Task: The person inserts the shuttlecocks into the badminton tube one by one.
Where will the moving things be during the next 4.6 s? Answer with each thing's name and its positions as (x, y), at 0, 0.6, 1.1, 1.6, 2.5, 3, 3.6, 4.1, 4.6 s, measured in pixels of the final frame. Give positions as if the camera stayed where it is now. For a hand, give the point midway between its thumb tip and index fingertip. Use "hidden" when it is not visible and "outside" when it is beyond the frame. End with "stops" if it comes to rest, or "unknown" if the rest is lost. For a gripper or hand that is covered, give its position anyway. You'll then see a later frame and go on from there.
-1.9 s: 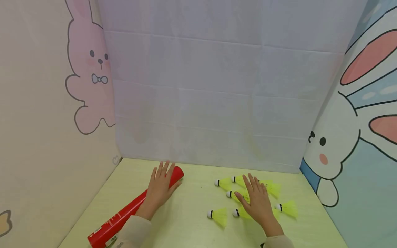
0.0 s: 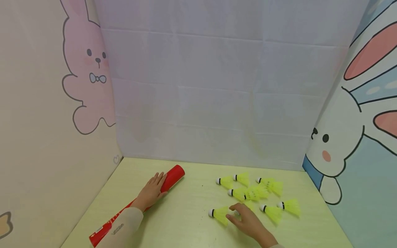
red badminton tube: (137, 205) (137, 205) (138, 205) (138, 205) (142, 202) (147, 200) (153, 200) (157, 200) (160, 198)
yellow shuttlecock: (220, 215) (220, 215) (219, 212) (219, 212) (226, 201) (230, 189) (229, 178) (227, 175) (223, 174)
left hand: (166, 184) (165, 185) (165, 186) (165, 187) (169, 186) (174, 187) (180, 190) (183, 192) (186, 191)
right hand: (226, 213) (224, 217) (225, 217) (225, 214) (232, 203) (237, 192) (238, 182) (236, 179) (230, 179)

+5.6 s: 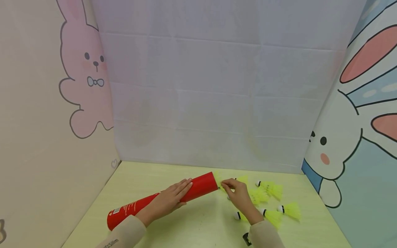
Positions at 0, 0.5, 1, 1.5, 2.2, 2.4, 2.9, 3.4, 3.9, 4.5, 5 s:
yellow shuttlecock: (242, 216) (242, 216) (242, 216) (242, 216) (242, 216) (242, 216) (242, 216) (242, 216) (243, 217) (247, 213) (246, 203)
right hand: (220, 185) (218, 186) (217, 186) (215, 188) (231, 186) (239, 187) (250, 199) (248, 209) (248, 213) (251, 211) (251, 202)

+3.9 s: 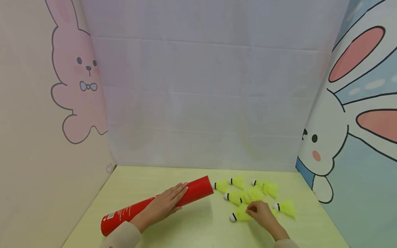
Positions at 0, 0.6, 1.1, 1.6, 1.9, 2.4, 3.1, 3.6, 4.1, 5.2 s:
yellow shuttlecock: (241, 214) (243, 209) (242, 199) (238, 193) (235, 189) (228, 188) (223, 189) (221, 190) (218, 191) hidden
right hand: (245, 212) (248, 210) (248, 201) (243, 193) (241, 190) (236, 187) (228, 189) (222, 191) (217, 193) (213, 194)

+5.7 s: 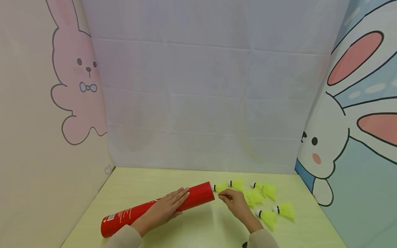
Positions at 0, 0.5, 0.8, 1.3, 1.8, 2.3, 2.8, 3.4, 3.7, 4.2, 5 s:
yellow shuttlecock: (268, 218) (268, 218) (268, 218) (268, 218) (268, 218) (268, 218) (267, 213) (265, 211) (264, 207) (261, 199) (246, 189)
right hand: (217, 196) (234, 197) (245, 199) (264, 204) (277, 211) (270, 219) (270, 219) (271, 216) (270, 212) (266, 204) (252, 193)

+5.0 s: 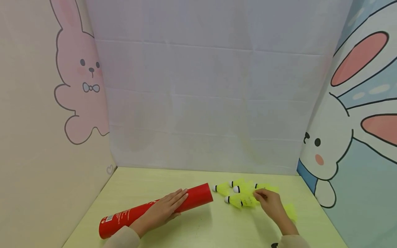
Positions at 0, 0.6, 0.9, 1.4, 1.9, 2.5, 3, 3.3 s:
yellow shuttlecock: (244, 189) (236, 186) (232, 186) (223, 189) (218, 189) (215, 192) hidden hidden
right hand: (253, 194) (244, 192) (239, 192) (230, 192) (220, 194) (215, 195) (211, 197) (211, 199)

